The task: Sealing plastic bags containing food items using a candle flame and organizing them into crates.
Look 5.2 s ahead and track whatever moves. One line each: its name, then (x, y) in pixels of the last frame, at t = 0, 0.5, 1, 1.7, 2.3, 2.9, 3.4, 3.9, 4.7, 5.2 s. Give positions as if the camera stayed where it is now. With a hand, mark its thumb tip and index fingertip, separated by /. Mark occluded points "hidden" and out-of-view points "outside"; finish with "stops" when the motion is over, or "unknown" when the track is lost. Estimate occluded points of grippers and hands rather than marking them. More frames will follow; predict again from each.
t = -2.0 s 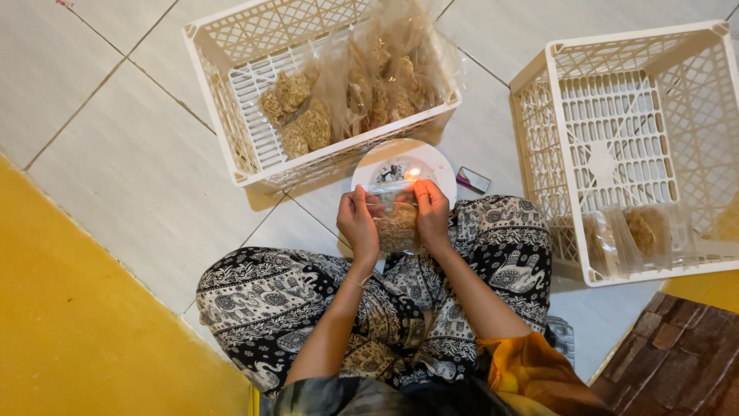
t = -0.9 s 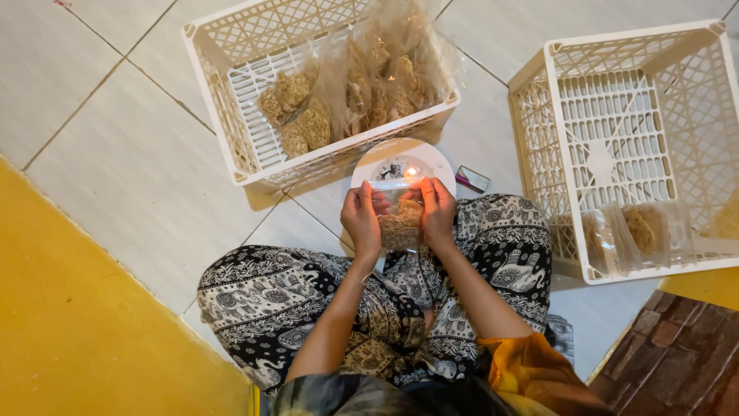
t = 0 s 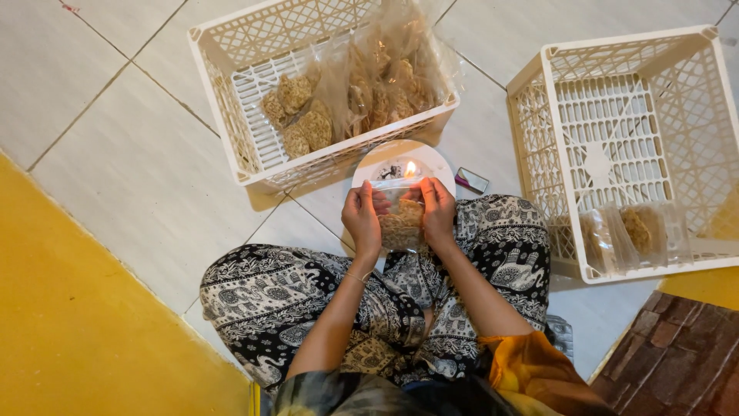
left hand: (364, 182)/(377, 194) (365, 188)/(376, 198) (370, 193)/(379, 204) (367, 200)/(377, 210) (365, 190)/(376, 200) (367, 185)/(379, 196) (361, 184)/(374, 194) stops
right hand: (429, 178)/(414, 189) (425, 186)/(413, 196) (419, 195)/(418, 200) (422, 202)/(415, 205) (426, 193)/(416, 202) (430, 190)/(418, 199) (423, 184)/(413, 194) stops

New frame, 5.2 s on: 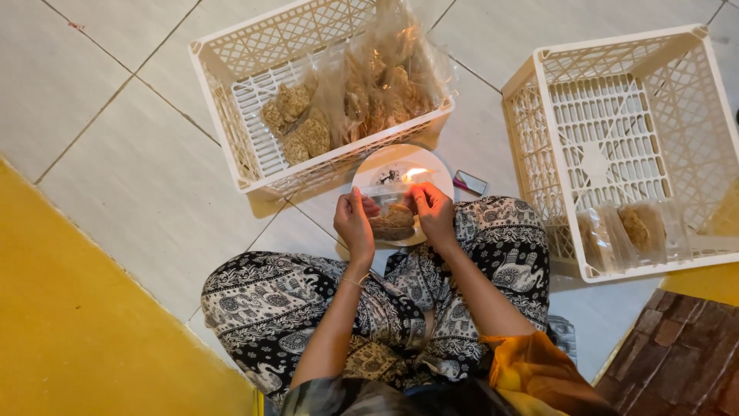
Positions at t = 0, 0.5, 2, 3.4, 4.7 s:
clear plastic bag of crackers: (391, 214) (397, 212) (400, 212) (402, 227) (402, 207)
left hand: (353, 188)/(367, 200) (361, 182)/(375, 195) (368, 181)/(379, 193) (386, 196)/(392, 209) (377, 185)/(384, 196)
right hand: (414, 186)/(407, 198) (424, 185)/(414, 194) (428, 186)/(419, 195) (411, 206)/(414, 205) (430, 186)/(421, 195)

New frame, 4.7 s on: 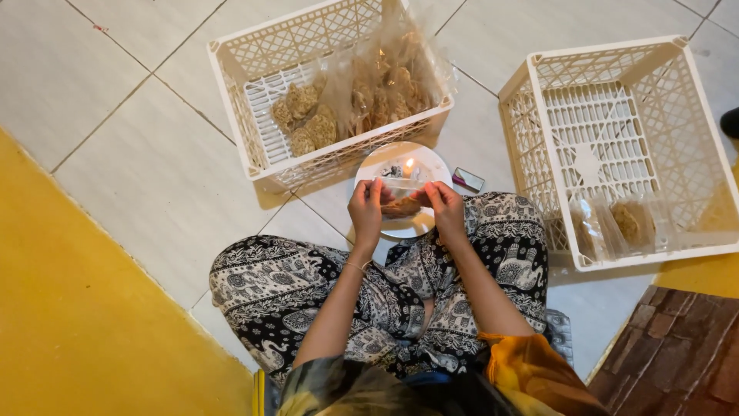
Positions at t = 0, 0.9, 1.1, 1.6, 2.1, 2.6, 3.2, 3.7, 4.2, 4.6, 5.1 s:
clear plastic bag of crackers: (401, 200) (405, 201) (405, 200) (408, 198) (406, 199) (406, 202) (408, 212) (409, 215) (403, 204) (406, 198) (407, 195)
left hand: (377, 178)/(384, 189) (378, 173)/(386, 184) (379, 173)/(387, 183) (383, 172)/(390, 183) (381, 176)/(388, 188) (388, 183)/(395, 192) (397, 193)/(402, 198) (394, 194)/(399, 201) (380, 184)/(386, 191) (382, 175)/(387, 185) (382, 172)/(387, 181)
right hand: (428, 181)/(418, 190) (430, 175)/(420, 190) (431, 174)/(421, 189) (433, 172)/(423, 187) (432, 179)/(424, 195) (421, 188)/(421, 189) (415, 202)/(418, 202) (414, 203)/(417, 205) (425, 189)/(416, 195) (430, 183)/(419, 194) (430, 177)/(420, 191)

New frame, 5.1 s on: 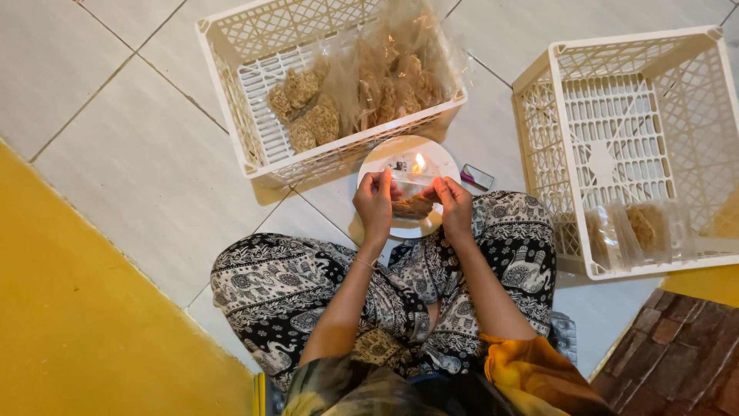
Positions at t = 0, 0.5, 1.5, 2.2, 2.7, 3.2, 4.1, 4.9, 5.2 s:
clear plastic bag of crackers: (412, 196) (412, 197) (414, 197) (414, 196) (417, 194) (407, 198) (416, 240) (409, 236) (408, 221)
left hand: (386, 171)/(391, 182) (387, 169)/(393, 181) (390, 169)/(394, 180) (390, 167)/(395, 178) (396, 166)/(400, 176) (391, 178)/(395, 187) (416, 223)/(411, 230) (385, 201)/(391, 204) (387, 191)/(392, 195)
right hand: (437, 177)/(426, 192) (439, 176)/(426, 192) (442, 174)/(430, 189) (441, 173)/(428, 188) (446, 173)/(433, 188) (427, 190)/(426, 182) (422, 227)/(424, 218) (438, 208)/(426, 215) (434, 193)/(423, 201)

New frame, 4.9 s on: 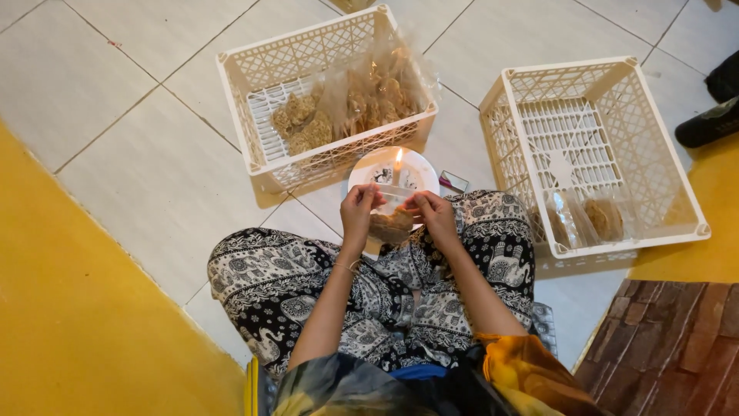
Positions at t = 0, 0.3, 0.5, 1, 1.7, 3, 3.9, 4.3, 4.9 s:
clear plastic bag of crackers: (393, 216) (392, 204) (392, 201) (394, 200) (394, 198) (404, 200) (397, 210) (398, 215) (393, 207)
left hand: (372, 184)/(377, 188) (373, 176)/(377, 181) (374, 172)/(377, 179) (373, 166)/(377, 176) (373, 167)/(377, 177) (384, 170)/(388, 179) (392, 186)/(389, 196) (395, 192)/(392, 202) (383, 185)/(386, 194)
right hand: (417, 192)/(407, 199) (413, 181)/(404, 190) (413, 178)/(404, 187) (416, 175)/(405, 184) (417, 173)/(405, 183) (428, 176)/(419, 187) (405, 197)/(404, 198) (403, 199)/(403, 200) (404, 191)/(401, 194)

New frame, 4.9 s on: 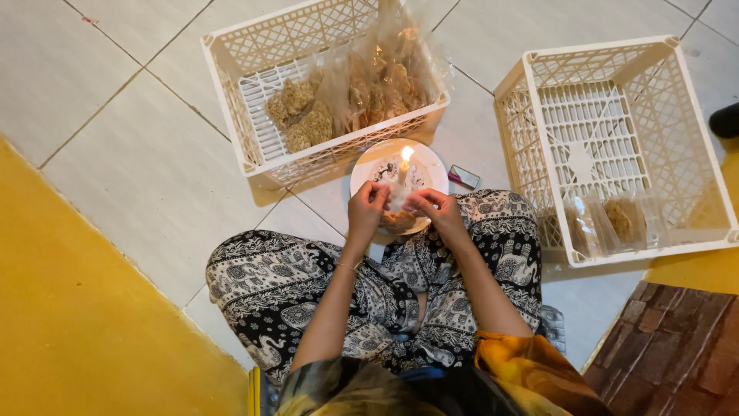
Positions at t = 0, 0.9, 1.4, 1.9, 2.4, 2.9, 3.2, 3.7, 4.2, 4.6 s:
clear plastic bag of crackers: (398, 213) (406, 204) (405, 201) (407, 202) (410, 203) (409, 204) (401, 212) (406, 233) (405, 234) (400, 225)
left hand: (388, 189)/(391, 198) (392, 177)/(394, 187) (390, 174)/(394, 185) (393, 176)/(395, 187) (397, 176)/(400, 186) (398, 178)/(401, 188) (391, 187)/(393, 197) (403, 215)/(402, 221) (403, 212)/(402, 219) (391, 196)/(395, 204)
right hand: (411, 196)/(408, 198) (421, 181)/(419, 190) (422, 179)/(420, 189) (426, 179)/(422, 190) (429, 180)/(425, 190) (432, 182)/(427, 192) (417, 200)/(417, 200) (408, 212)/(408, 212) (410, 212)/(409, 213) (412, 203)/(408, 210)

